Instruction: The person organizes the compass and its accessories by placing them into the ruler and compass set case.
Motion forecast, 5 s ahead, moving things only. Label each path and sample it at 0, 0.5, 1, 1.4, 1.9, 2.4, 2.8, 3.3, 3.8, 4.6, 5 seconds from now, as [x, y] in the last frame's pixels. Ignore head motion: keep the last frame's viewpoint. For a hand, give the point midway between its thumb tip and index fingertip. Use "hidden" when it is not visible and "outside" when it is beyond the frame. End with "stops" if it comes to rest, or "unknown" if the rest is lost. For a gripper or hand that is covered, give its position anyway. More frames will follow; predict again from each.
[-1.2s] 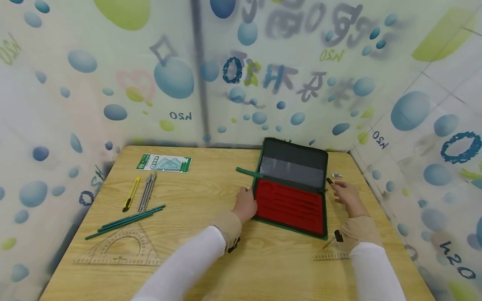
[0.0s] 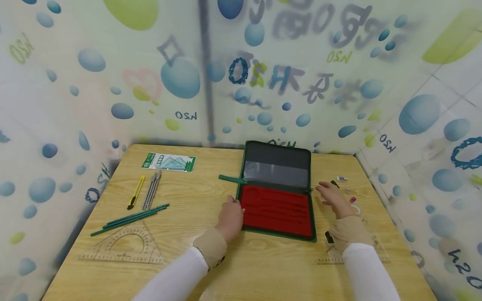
green zip case with red lining: [276, 189] [262, 189] [251, 190] stops
small black lead box: [334, 184] [334, 184] [334, 184] [334, 184] [334, 184] hidden hidden hidden [330, 182] [315, 178] [289, 179]
left hand: [237, 206] [224, 215] [213, 217] [214, 216] [213, 215] [209, 194] [210, 170] [213, 174] stops
right hand: [315, 185] [297, 181] [293, 180] [293, 181] [303, 181] [329, 181] [328, 180] [330, 181] [330, 184] [311, 180] [284, 181]

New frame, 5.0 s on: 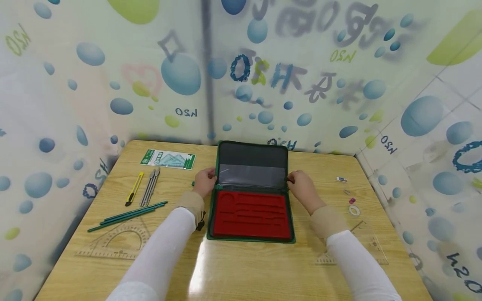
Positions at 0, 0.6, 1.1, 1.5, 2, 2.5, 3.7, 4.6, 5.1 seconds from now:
small black lead box: [289, 179] [251, 205] [241, 216] [241, 217] [242, 218] hidden [244, 218] stops
small silver compass attachment: [346, 192] [346, 192] [346, 192] [346, 192] [346, 192] [346, 192] hidden hidden [329, 184]
right hand: [284, 181] [245, 207] [237, 219] [236, 219] [236, 221] [236, 221] [338, 181] [344, 193] [325, 186]

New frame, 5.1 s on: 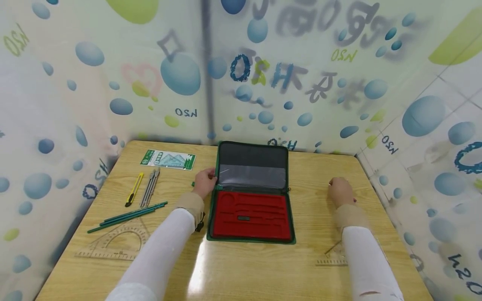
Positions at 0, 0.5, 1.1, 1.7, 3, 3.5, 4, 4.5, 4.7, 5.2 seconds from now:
small silver compass attachment: [330, 184] [281, 198] [280, 220] stops
white tape roll: [355, 211] [355, 211] [355, 211] [355, 211] [355, 211] [355, 211] hidden hidden hidden [324, 197]
right hand: [326, 187] [277, 200] [276, 223] [276, 222] [278, 221] [306, 196] [350, 210] [350, 212] [350, 212] [319, 198]

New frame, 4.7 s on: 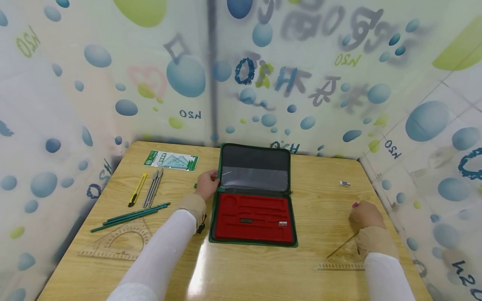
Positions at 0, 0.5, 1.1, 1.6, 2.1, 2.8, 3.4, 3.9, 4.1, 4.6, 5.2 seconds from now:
white tape roll: hidden [326, 200] [271, 197] [236, 200] [228, 201] stops
right hand: [353, 215] [322, 201] [267, 199] [231, 201] [222, 204] [226, 203] [225, 201] [266, 178] [288, 173] [334, 179] [333, 186]

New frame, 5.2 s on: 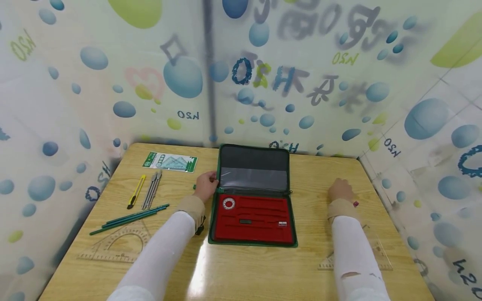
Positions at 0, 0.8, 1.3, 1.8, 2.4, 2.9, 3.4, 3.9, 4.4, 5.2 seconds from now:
white eraser in printed sleeve: hidden [321, 183] [291, 181] [253, 199] [228, 219] stops
right hand: [333, 186] [318, 184] [286, 182] [246, 200] [223, 222] [221, 224] [222, 223] [222, 223] [222, 224] [292, 190]

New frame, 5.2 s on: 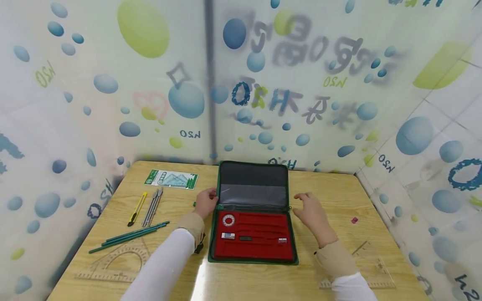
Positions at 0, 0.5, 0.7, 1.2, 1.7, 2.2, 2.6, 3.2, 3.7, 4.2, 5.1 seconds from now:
small pink sharpener: [355, 220] hidden hidden hidden hidden [309, 209] [263, 224] [253, 236] [253, 237] [253, 237] hidden
right hand: [291, 204] [345, 223] [349, 228] [350, 226] [348, 222] [307, 211] [260, 227] [248, 242] stops

